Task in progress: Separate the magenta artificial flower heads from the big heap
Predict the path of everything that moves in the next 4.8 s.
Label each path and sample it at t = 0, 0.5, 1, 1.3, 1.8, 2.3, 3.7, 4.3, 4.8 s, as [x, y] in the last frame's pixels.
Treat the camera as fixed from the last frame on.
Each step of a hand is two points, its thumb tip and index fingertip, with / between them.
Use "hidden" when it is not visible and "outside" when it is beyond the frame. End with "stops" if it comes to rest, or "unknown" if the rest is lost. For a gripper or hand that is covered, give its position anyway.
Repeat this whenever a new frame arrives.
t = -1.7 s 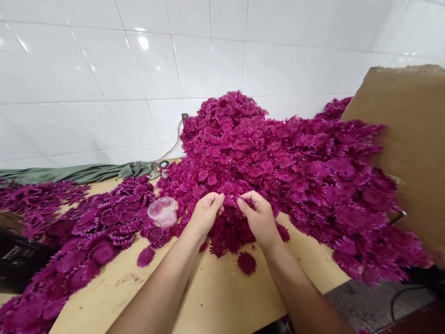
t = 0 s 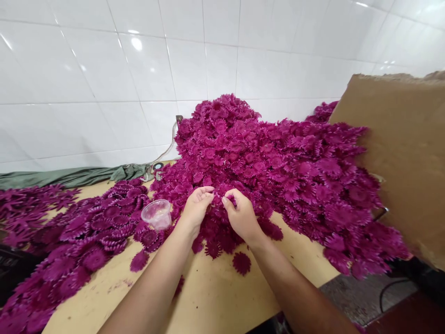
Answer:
magenta flower head: hidden hidden hidden hidden hidden hidden [143, 243] [148, 243] [157, 247]
magenta flower head stack: [229, 199] [233, 199] [242, 204] [230, 194] [231, 192] [230, 194] hidden hidden hidden
left hand: [216, 193]/[212, 189] [213, 186]/[208, 182] [200, 173]/[197, 168] [223, 190]/[228, 189] [229, 195]/[222, 195] [229, 195]/[224, 190] [170, 178]/[175, 173] [144, 249]/[151, 236] [156, 249]/[154, 253]
right hand: [224, 199]/[223, 203] [224, 198]/[227, 199] [230, 203]/[235, 210] [232, 194]/[237, 204] [230, 191]/[231, 198] [235, 186]/[236, 191] [216, 215]/[209, 215] [163, 252]/[161, 246] [201, 215]/[200, 210]

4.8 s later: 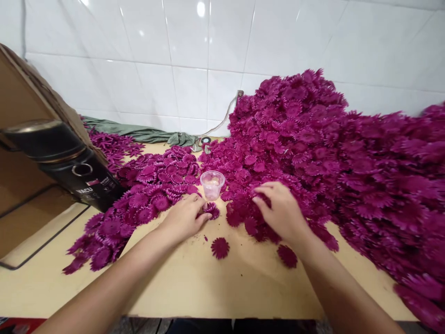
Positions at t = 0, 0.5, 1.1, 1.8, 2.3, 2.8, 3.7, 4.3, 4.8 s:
magenta flower head: [220, 248] [217, 248] [233, 229] stops
magenta flower head stack: hidden hidden [281, 193] [250, 205] [256, 200] [267, 187] [256, 176] [251, 170] [263, 179]
left hand: [209, 213]/[205, 215] [215, 214]/[213, 209] [209, 204]/[210, 200] [250, 199]/[248, 203] [258, 206]/[259, 198] [226, 187]/[217, 166] [219, 197]/[214, 170] [220, 194]/[205, 168] [269, 187]/[265, 174]
right hand: [256, 197]/[253, 192] [218, 246]/[219, 238] [278, 192]/[270, 184] [245, 207]/[241, 208] [262, 196]/[266, 210] [263, 187]/[258, 185] [221, 198]/[218, 195] [246, 170]/[244, 171] [266, 171]/[264, 177]

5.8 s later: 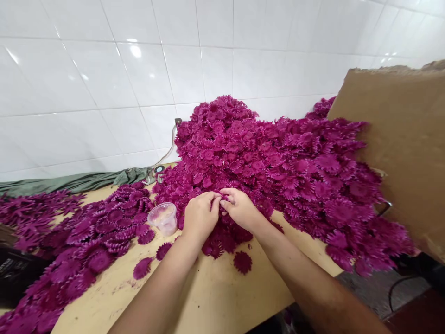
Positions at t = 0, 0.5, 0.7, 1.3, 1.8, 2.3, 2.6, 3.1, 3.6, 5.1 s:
magenta flower head stack: [223, 199] [226, 199] [226, 199] [230, 199] [231, 200] [225, 199] [227, 197] [251, 205] [248, 200] [234, 196]
left hand: [217, 197]/[222, 199] [225, 203]/[230, 193] [222, 197]/[228, 202] [223, 196]/[226, 191] [230, 203]/[235, 199] [221, 190]/[222, 193] [216, 177]/[220, 181] [224, 193]/[216, 187] [228, 199]/[221, 187] [233, 198]/[232, 188]
right hand: [220, 202]/[216, 192] [229, 195]/[224, 190] [226, 202]/[223, 192] [234, 196]/[235, 196] [236, 200]/[233, 188] [228, 206]/[226, 194] [232, 205]/[230, 194] [245, 203]/[245, 204] [240, 199]/[242, 202] [236, 200]/[234, 199]

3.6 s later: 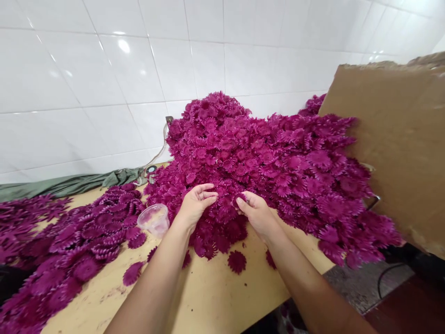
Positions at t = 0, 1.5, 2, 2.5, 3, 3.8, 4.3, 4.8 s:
magenta flower head stack: [240, 199] [226, 195] [232, 194] [236, 198] [234, 200] [242, 201] [241, 201] [239, 196]
left hand: [220, 199]/[214, 187] [226, 198]/[224, 187] [217, 190]/[222, 192] [229, 194]/[233, 189] [228, 196]/[231, 198] [226, 193]/[228, 189] [238, 200]/[242, 199] [219, 175]/[222, 179]
right hand: [232, 198]/[234, 201] [229, 199]/[227, 198] [235, 191]/[236, 200] [235, 188]/[237, 200] [231, 202]/[233, 206] [237, 198]/[241, 206] [240, 195]/[239, 206] [240, 200]/[241, 210]

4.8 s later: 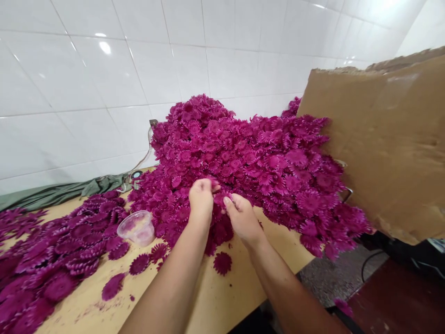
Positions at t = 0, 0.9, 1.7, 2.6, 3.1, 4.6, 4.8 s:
magenta flower head stack: hidden [227, 203] [238, 208] [222, 203] [236, 204] [235, 207] [229, 207]
left hand: [203, 178]/[205, 181] [226, 205]/[229, 199] [190, 180]/[191, 172] [219, 194]/[219, 204] [200, 194]/[202, 182] [202, 193]/[202, 189] unknown
right hand: [222, 201]/[224, 211] [227, 195]/[232, 209] [230, 212]/[231, 212] [221, 206]/[227, 215] [230, 204]/[231, 203] [228, 208]/[237, 214] [223, 212]/[235, 219]

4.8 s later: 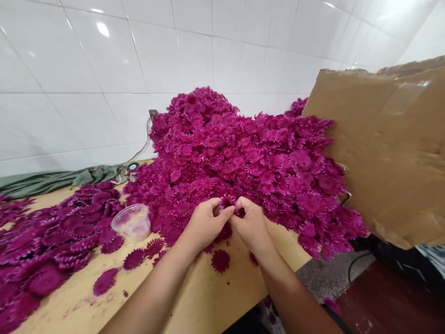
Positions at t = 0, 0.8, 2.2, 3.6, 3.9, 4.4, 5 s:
magenta flower head stack: [230, 205] [222, 195] [212, 201] [232, 197] [228, 192] [242, 209] [238, 203]
right hand: [224, 210]/[236, 217] [225, 196]/[229, 186] [210, 201]/[215, 202] [235, 185]/[240, 203] [228, 193]/[235, 205] [233, 214]/[235, 217] [241, 193]/[244, 212]

